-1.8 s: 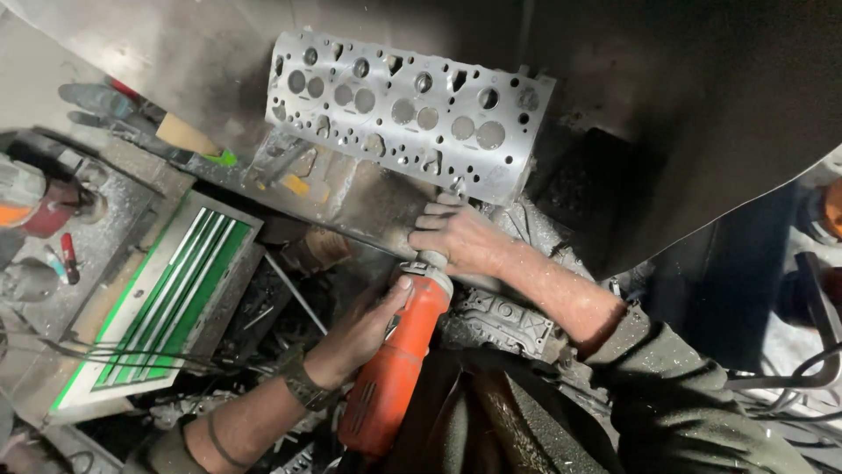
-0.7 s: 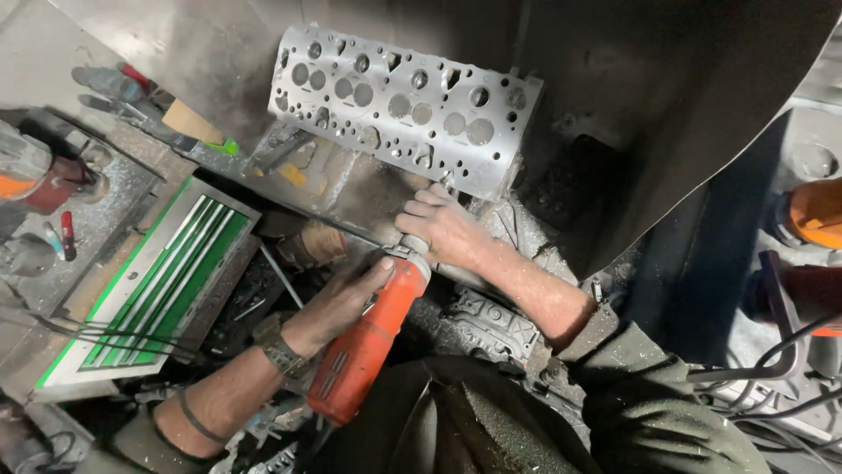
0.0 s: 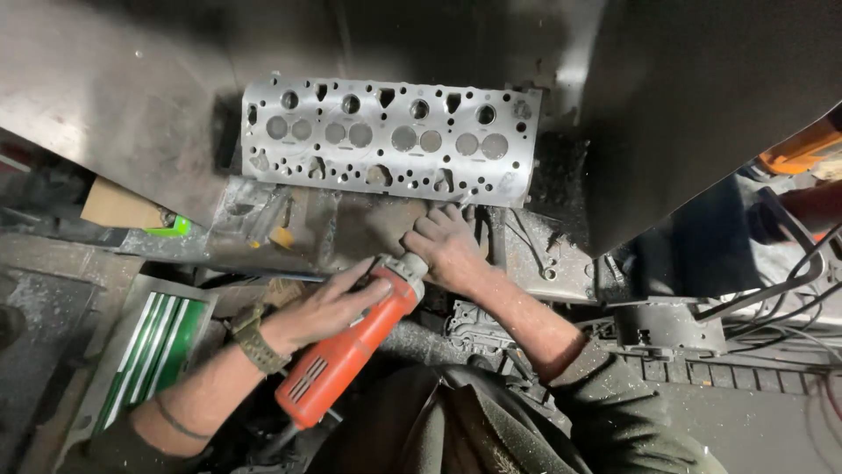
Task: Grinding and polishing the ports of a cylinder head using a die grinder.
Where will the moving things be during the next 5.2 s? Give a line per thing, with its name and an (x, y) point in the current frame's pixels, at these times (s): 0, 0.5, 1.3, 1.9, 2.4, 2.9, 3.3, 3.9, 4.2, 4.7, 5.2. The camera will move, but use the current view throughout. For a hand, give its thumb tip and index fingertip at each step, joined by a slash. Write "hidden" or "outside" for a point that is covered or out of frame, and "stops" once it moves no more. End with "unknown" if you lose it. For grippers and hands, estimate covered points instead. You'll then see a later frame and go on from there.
orange die grinder: (371, 325) (327, 366) (294, 366) (307, 343) (380, 327) (407, 321) (413, 317) (379, 305) (354, 288) (325, 268) (297, 243)
left hand: (392, 287)/(373, 271) (320, 351)/(341, 330) (274, 361)/(308, 327) (275, 328)/(326, 333) (350, 311)/(391, 321) (380, 301)/(410, 315) (387, 298)/(424, 313) (356, 280)/(384, 300) (332, 256)/(359, 290) (316, 237)/(319, 265) (284, 226)/(306, 220)
right hand: (403, 248)/(413, 243) (370, 300)/(364, 294) (338, 302)/(326, 295) (328, 280)/(323, 270) (403, 270)/(385, 260) (428, 269)/(408, 252) (436, 269)/(412, 249) (402, 254)/(394, 240) (381, 239)/(381, 226) (364, 213)/(365, 204) (352, 195)/(356, 190)

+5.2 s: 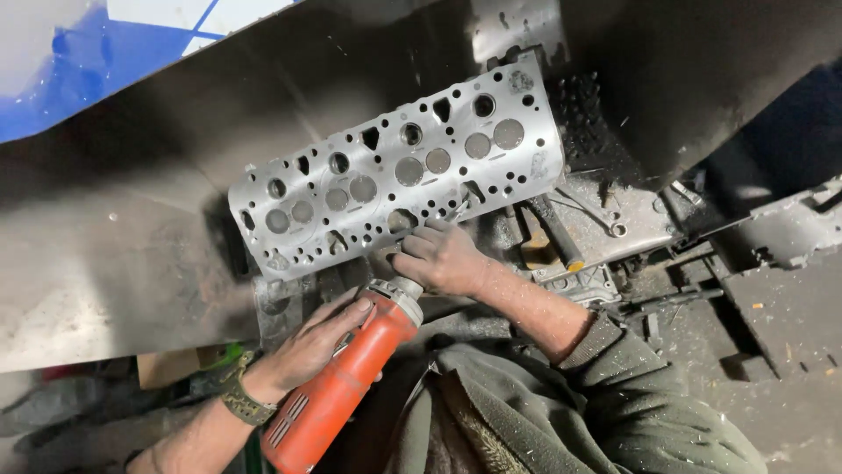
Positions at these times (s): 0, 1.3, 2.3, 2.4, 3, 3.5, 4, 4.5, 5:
orange die grinder: (374, 334) (356, 313) (353, 300) (352, 299) (344, 287) (343, 280) (350, 290) stops
left hand: (355, 324)/(370, 304) (336, 340)/(354, 285) (341, 268)/(364, 274) (337, 278)/(358, 269) (318, 292)/(349, 257) (346, 244)/(357, 239) (351, 255)/(369, 278) (350, 261)/(356, 254) (349, 256)/(370, 275)
right hand: (403, 262)/(406, 256) (392, 242)/(404, 246) (387, 226)/(400, 230) (389, 228)/(402, 233) (389, 224)/(398, 225) (402, 211)/(404, 218) (394, 217)/(407, 225) stops

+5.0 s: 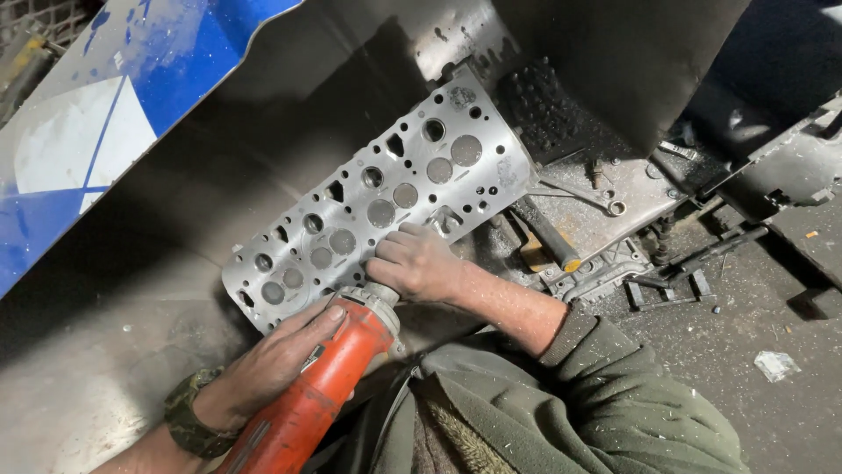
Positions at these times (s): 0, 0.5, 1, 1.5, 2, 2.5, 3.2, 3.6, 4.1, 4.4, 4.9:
orange die grinder: (350, 342) (352, 352) (350, 351) (356, 356) (352, 346) (360, 352) (365, 356) (366, 354) (358, 352) (357, 352) (377, 367)
left hand: (332, 312)/(361, 324) (335, 327)/(362, 339) (335, 325)/(360, 323) (336, 330)/(364, 323) (340, 316)/(372, 327) (343, 321)/(373, 343) (346, 327)/(377, 334) (351, 328)/(379, 320) (344, 322)/(371, 319) (344, 321)/(372, 321) (359, 343)/(388, 340)
right hand: (371, 266)/(380, 266) (372, 274)/(385, 276) (371, 275)/(380, 274) (373, 278)/(388, 281) (372, 271)/(384, 268) (376, 277)/(386, 275) (368, 282)/(393, 281) (382, 280)/(392, 277) (374, 275)/(384, 272) (375, 271)/(384, 270) (387, 290)/(396, 289)

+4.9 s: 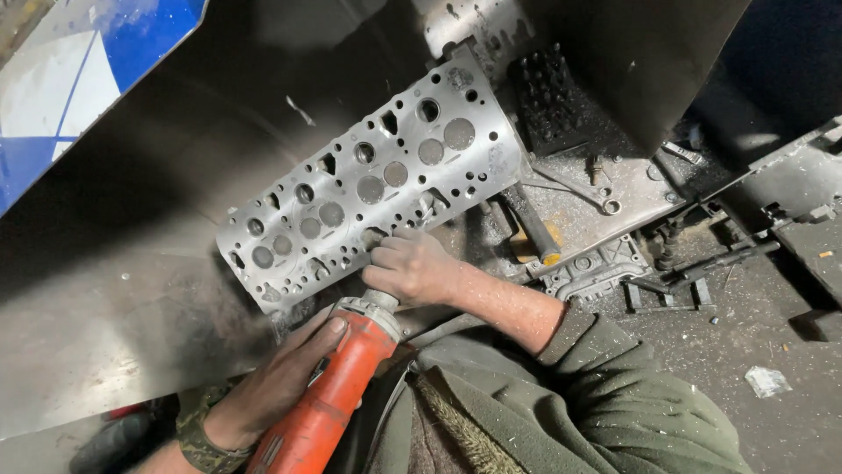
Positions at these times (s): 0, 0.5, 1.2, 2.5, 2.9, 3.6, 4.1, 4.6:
orange die grinder: (354, 348) (387, 371) (400, 391) (600, 303) (594, 293) (577, 283) (579, 292) (580, 291)
left hand: (337, 325)/(367, 323) (364, 352)/(380, 370) (380, 397)/(361, 354) (547, 239)/(535, 235) (547, 230)/(543, 220) (522, 212)/(517, 225) (539, 224)/(531, 216) (540, 219)/(534, 215)
right hand: (371, 274)/(380, 273) (393, 298)/(393, 292) (436, 395)/(414, 363) (574, 299)/(561, 240) (564, 289)/(571, 227) (548, 278)/(544, 228) (549, 287)/(547, 232) (549, 288)/(552, 231)

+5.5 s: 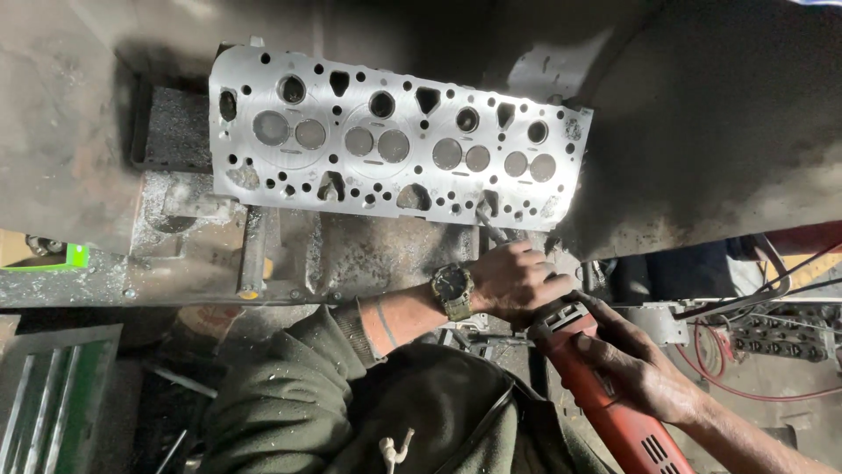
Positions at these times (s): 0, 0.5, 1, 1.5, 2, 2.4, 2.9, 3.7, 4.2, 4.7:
orange die grinder: (579, 352) (569, 357) (554, 359) (540, 363) (539, 366) (539, 367) (538, 363) (545, 367) (517, 367) (461, 364)
left hand: (565, 286)/(563, 277) (557, 283)/(558, 278) (555, 284)/(536, 282) (537, 286)/(520, 290) (538, 293)/(523, 294) (536, 297)/(518, 294) (535, 296)/(523, 291) (546, 298)/(529, 297) (521, 312)/(516, 298) (484, 314)/(472, 302)
right hand: (591, 345)/(578, 298) (580, 348)/(568, 301) (565, 349)/(559, 307) (551, 352)/(550, 310) (552, 356)/(555, 320) (550, 356)/(551, 314) (552, 357)/(552, 316) (558, 363)/(557, 323) (533, 359)/(535, 326) (477, 354)/(485, 322)

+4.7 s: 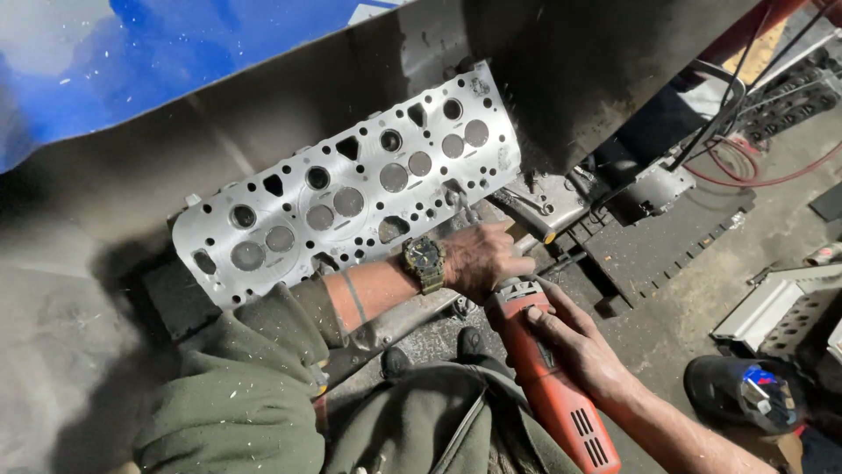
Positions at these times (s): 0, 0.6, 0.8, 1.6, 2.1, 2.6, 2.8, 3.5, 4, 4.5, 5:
orange die grinder: (530, 329) (511, 334) (511, 333) (527, 325) (527, 328) (527, 327) (529, 327) (533, 329) (532, 331) (543, 337) (545, 335)
left hand: (524, 276)/(508, 273) (512, 312)/(492, 276) (509, 283)/(496, 275) (509, 265)/(497, 268) (513, 272)/(515, 265) (511, 268)/(520, 262) (513, 268)/(520, 263) (516, 274)/(524, 272) (519, 279)/(523, 271) (535, 271)/(513, 275) (529, 266)/(518, 272)
right hand: (535, 316)/(529, 283) (519, 321)/(519, 290) (518, 318)/(516, 287) (532, 313)/(521, 282) (527, 311)/(516, 281) (529, 311)/(519, 279) (527, 310)/(518, 279) (535, 313)/(528, 284) (518, 313)/(516, 279) (545, 326)/(538, 283) (552, 327)/(536, 283)

